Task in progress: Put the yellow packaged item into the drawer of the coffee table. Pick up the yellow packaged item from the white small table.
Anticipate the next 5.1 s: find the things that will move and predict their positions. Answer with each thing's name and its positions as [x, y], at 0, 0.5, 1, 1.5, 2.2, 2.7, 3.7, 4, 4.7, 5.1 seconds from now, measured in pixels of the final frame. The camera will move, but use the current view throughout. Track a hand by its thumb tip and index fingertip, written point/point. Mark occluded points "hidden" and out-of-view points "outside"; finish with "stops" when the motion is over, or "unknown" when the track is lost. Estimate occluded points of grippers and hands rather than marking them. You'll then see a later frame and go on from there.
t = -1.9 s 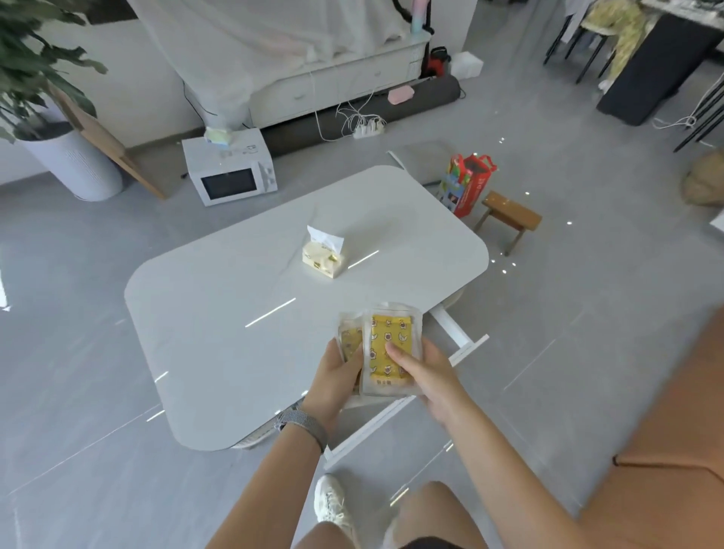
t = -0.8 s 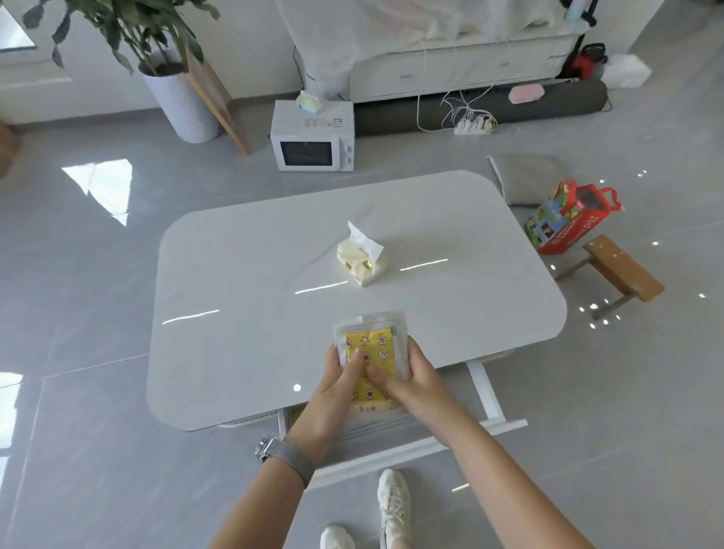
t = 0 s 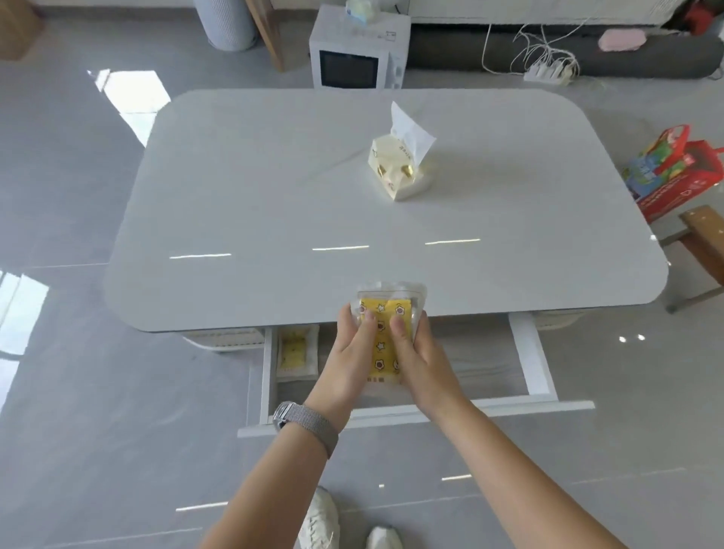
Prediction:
stack of yellow packets: [387, 332] [374, 363] [362, 373] [341, 360] [331, 350] [330, 351] [330, 351] [330, 351] hidden hidden
left hand: [372, 309]/[383, 312] [377, 354]/[358, 334] [350, 359]/[351, 359] [310, 372]/[315, 366] [304, 357]/[310, 352] [313, 352]/[320, 349] outside unknown
right hand: [395, 314]/[384, 307] [382, 345]/[385, 335] [362, 363]/[359, 365] [342, 350]/[345, 356] [333, 341]/[351, 343] [342, 345]/[360, 341] outside unknown

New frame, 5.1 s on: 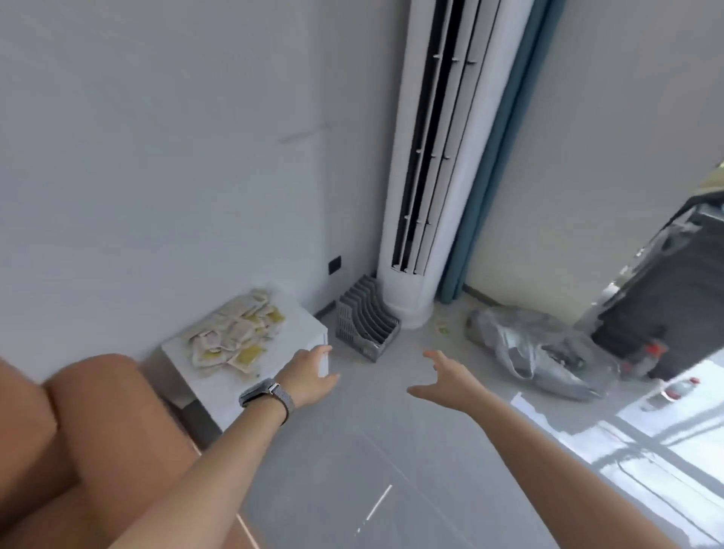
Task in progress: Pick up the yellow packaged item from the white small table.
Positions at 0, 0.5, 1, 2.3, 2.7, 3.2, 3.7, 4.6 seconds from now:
yellow packets in clear wrappers: hidden hidden [234, 312] [234, 312] [236, 311] [220, 307] [206, 329] [217, 320]
left hand: [338, 374]/[327, 346] [266, 309]/[252, 297] [219, 300]/[206, 293] [221, 314]/[211, 311] [225, 313]/[217, 312] [221, 299]/[223, 302] [199, 313]/[194, 317] [212, 296]/[221, 302]
right hand: [408, 391]/[426, 354] [322, 293]/[325, 269] [260, 284]/[255, 272] [223, 316]/[233, 302] [239, 316]/[234, 302] [219, 307]/[213, 301] [213, 311]/[232, 299] [225, 291]/[225, 288]

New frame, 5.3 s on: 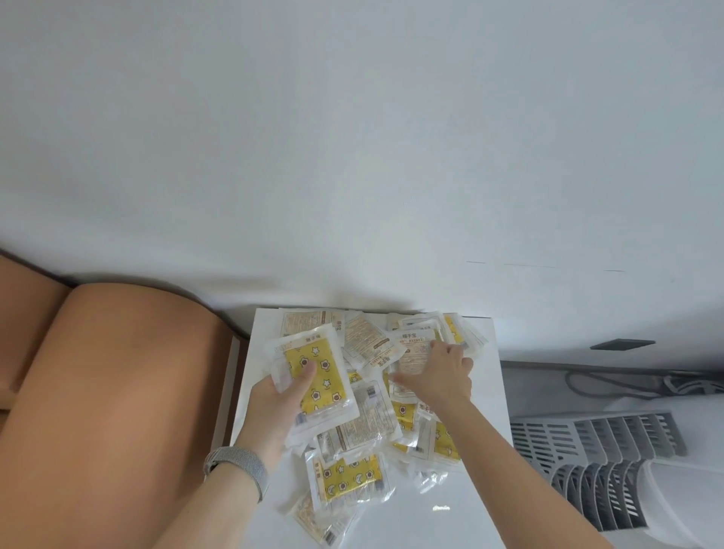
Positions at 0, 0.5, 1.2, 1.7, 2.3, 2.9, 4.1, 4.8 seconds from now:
yellow packets in clear wrappers: [316, 379] [306, 381] [294, 372] [290, 376] [295, 381] [307, 384] hidden hidden
yellow packets with white printed backs: [416, 353] [425, 345] [373, 336] [355, 347] [356, 339] [384, 335] hidden hidden
left hand: [319, 361]/[321, 362] [309, 366]/[312, 363] [297, 356]/[300, 356] [295, 359]/[298, 358] [302, 364]/[306, 362] [308, 367]/[311, 363] unknown
right hand: [389, 371]/[432, 346] [412, 381]/[450, 337] [361, 322]/[369, 335] [339, 341]/[364, 349] [340, 348]/[361, 331] [377, 325]/[403, 307] unknown

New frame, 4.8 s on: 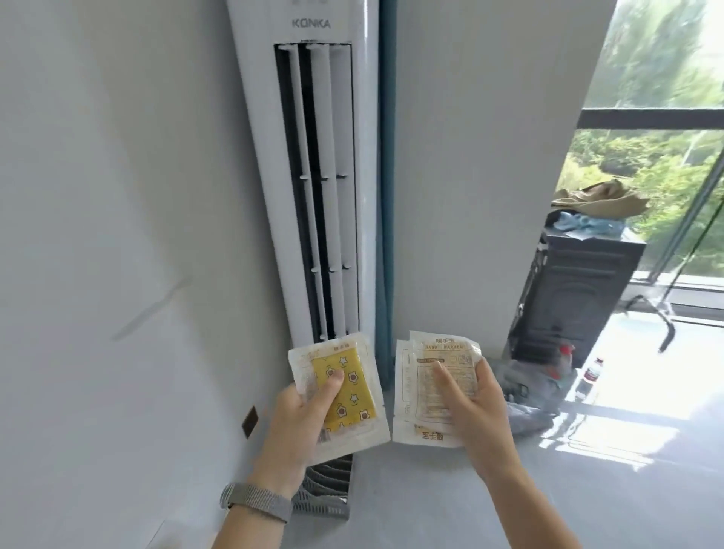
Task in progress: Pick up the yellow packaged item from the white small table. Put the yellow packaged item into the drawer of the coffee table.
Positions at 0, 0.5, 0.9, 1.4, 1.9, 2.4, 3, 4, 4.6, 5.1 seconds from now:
yellow packets in clear wrappers: [340, 393] [680, 461] outside hidden hidden hidden hidden hidden hidden hidden
yellow packets with white printed backs: [437, 388] outside outside hidden hidden hidden hidden hidden hidden hidden
left hand: [344, 375]/[349, 372] [688, 445]/[691, 447] outside unknown
right hand: [434, 368]/[439, 362] outside outside unknown

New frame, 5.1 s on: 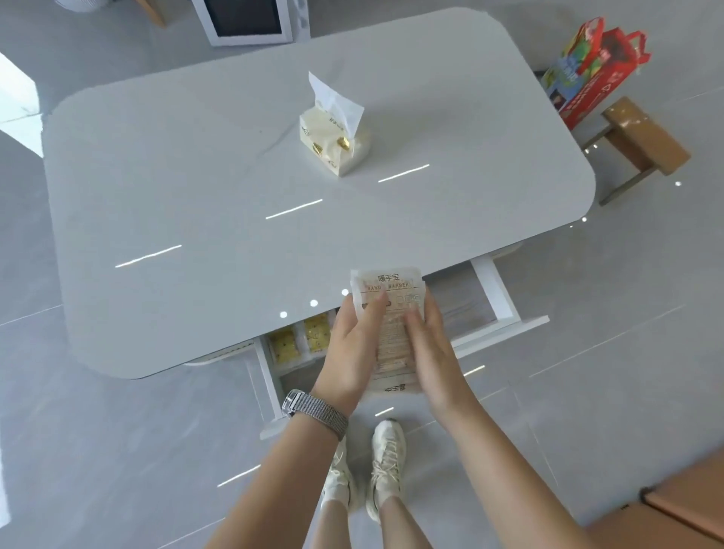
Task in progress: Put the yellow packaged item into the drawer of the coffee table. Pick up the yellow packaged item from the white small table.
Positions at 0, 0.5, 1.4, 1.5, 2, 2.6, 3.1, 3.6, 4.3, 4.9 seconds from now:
yellow packets with white printed backs: [389, 323] [366, 337] [365, 346] [364, 346] [362, 330] [352, 320] [350, 326] [346, 336] [346, 336] hidden
left hand: [381, 292]/[397, 287] [355, 309]/[363, 309] [350, 338]/[370, 339] [350, 335]/[370, 343] [354, 319]/[342, 322] [340, 332]/[336, 319] [336, 332]/[326, 322] [311, 338]/[313, 330] outside unknown
right hand: [407, 308]/[396, 286] [371, 329]/[361, 327] [377, 334]/[388, 311] [377, 334]/[386, 310] [367, 314]/[372, 299] [353, 308]/[355, 297] [353, 310]/[365, 298] [351, 342]/[352, 328] outside unknown

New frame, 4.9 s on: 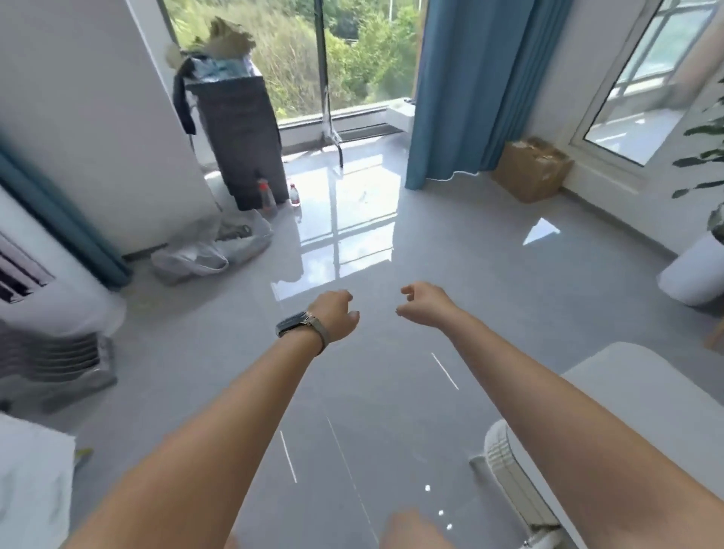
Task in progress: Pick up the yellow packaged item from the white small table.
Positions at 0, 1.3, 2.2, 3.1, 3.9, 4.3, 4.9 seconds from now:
left hand: [353, 309]/[346, 295] outside outside outside outside outside outside
right hand: [400, 308]/[403, 290] outside outside outside outside outside outside

